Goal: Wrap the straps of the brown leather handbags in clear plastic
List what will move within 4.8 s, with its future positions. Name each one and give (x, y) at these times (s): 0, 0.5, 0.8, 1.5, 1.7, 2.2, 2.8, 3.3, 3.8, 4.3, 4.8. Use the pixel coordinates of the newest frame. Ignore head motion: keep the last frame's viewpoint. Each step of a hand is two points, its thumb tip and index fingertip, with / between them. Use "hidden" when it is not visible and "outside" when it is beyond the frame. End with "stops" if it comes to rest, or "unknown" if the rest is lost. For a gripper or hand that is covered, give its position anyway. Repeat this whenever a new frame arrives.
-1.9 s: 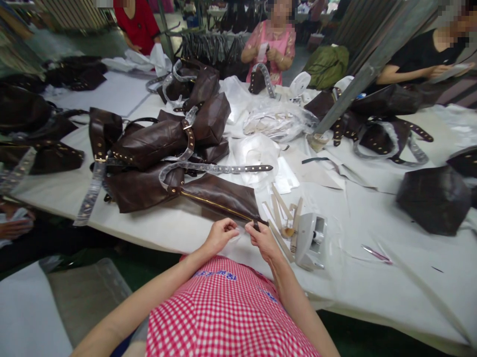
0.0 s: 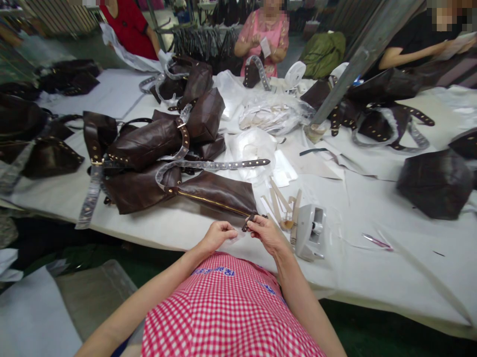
left hand: (236, 235)/(233, 237) (238, 233)/(236, 235) (243, 231)/(237, 231) (243, 228)/(238, 229) (244, 225)/(238, 226) (244, 225)/(240, 227) (241, 236)/(236, 240) (247, 234)/(243, 238) (250, 234)/(245, 238) (246, 236)/(242, 241) (244, 238)/(241, 242)
right hand: (247, 223)/(246, 222) (246, 221)/(247, 221) (245, 220)/(250, 224) (243, 220)/(250, 225) (243, 219)/(250, 226) (243, 226)/(250, 230) (252, 225)/(248, 221) (247, 229)/(242, 226) (255, 230)/(253, 229) (250, 229)/(252, 233) (245, 230)/(250, 235)

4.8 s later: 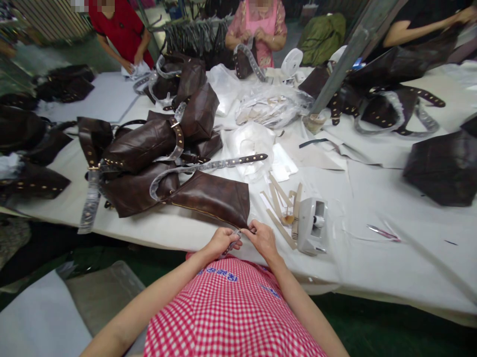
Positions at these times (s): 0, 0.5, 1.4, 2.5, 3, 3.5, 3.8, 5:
small clear plastic sleeve: (234, 239) (237, 235) (237, 230) (236, 230) (239, 229) (241, 232) (242, 232) (241, 225)
right hand: (243, 227)/(249, 232) (247, 230)/(249, 233) (240, 229)/(236, 228) (241, 230)/(236, 226) (244, 230)/(239, 231) (247, 232)/(239, 234) (251, 233)/(243, 232) (321, 253)/(321, 260)

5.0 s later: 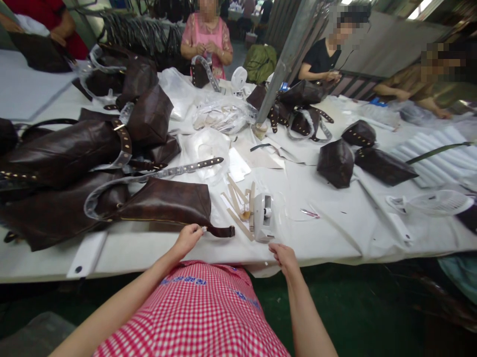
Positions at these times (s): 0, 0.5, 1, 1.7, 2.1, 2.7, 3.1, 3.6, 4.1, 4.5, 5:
small clear plastic sleeve: (203, 229) (191, 234) (189, 234) (192, 237) (192, 239) (193, 242) (194, 245) (190, 246) (184, 251) stops
left hand: (204, 229)/(202, 236) (204, 229)/(202, 238) (202, 233)/(201, 238) (199, 235)/(200, 238) (200, 235)/(199, 238) (198, 236)/(201, 238) (198, 236)/(200, 239) (198, 239)/(200, 239) (197, 240)/(193, 237) stops
right hand: (271, 240)/(272, 246) (225, 246)/(227, 250) (206, 231)/(206, 236) (204, 231)/(204, 236) (203, 231)/(204, 238) (202, 232)/(203, 239) (201, 241)/(202, 242) (197, 237)/(201, 241) (200, 242)/(199, 240) (202, 251)/(200, 246) (200, 240)/(201, 241)

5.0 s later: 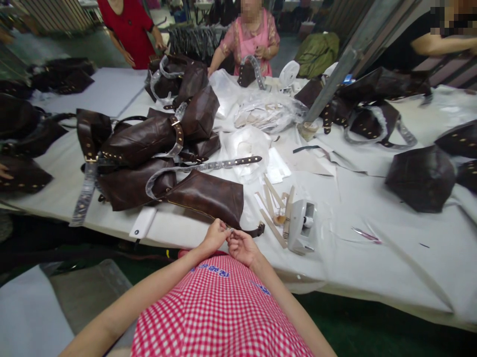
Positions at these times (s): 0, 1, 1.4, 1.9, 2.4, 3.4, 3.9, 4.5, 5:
brown leather handbag with gold zipper: (208, 197) (206, 199) (206, 199) (207, 200) (208, 201) (208, 205) (213, 193) (213, 187) (213, 187)
small clear plastic sleeve: (230, 233) (222, 233) (222, 233) (225, 234) (225, 235) (217, 234) (217, 234) (224, 212) (228, 213)
left hand: (229, 231)/(225, 228) (226, 234)/(230, 234) (226, 234)/(231, 233) (226, 236)/(227, 237) (230, 233)/(225, 236) (215, 223)/(214, 230) (221, 218)/(220, 210) (230, 218)/(228, 220) (218, 225)/(226, 226)
right hand: (231, 232)/(233, 233) (234, 232)/(231, 232) (236, 228)/(228, 222) (234, 236)/(232, 239) (235, 243)/(234, 245) (244, 239)/(237, 228) (245, 229)/(245, 230) (246, 214)/(243, 214) (246, 211)/(244, 208)

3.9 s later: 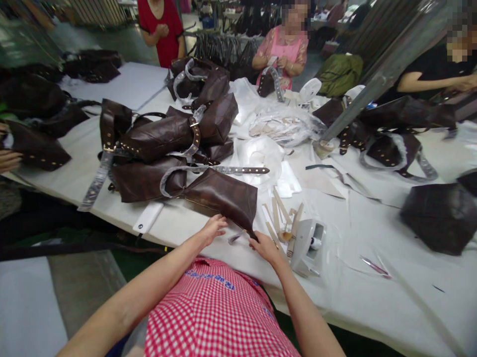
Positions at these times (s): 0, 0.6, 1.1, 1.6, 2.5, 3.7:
brown leather handbag with gold zipper: (222, 197) (223, 192) (223, 191) (222, 190) (226, 189) (228, 188)
small clear plastic sleeve: (234, 237) (236, 221) (237, 222) (243, 221) stops
left hand: (228, 225)/(227, 216) (236, 226)/(234, 227) (223, 231)/(231, 233) (248, 248)/(246, 244) (243, 240)/(240, 243) (247, 246)/(246, 241)
right hand: (249, 239)/(249, 240) (253, 224)/(251, 224) (254, 221)/(251, 218) (253, 214)/(252, 215) (247, 220)/(251, 218) (244, 235)/(241, 235)

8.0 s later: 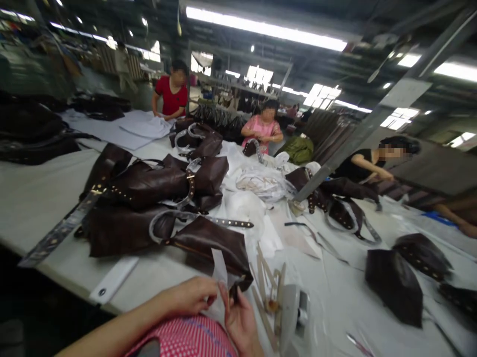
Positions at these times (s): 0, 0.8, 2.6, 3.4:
flat clear plastic strip: (220, 272) (209, 287) (237, 291) (223, 291)
left hand: (204, 312)/(209, 312) (218, 270)/(217, 276) (252, 265)/(243, 275) (222, 285)/(219, 292)
right hand: (232, 289)/(226, 285) (223, 301)/(219, 298) unknown

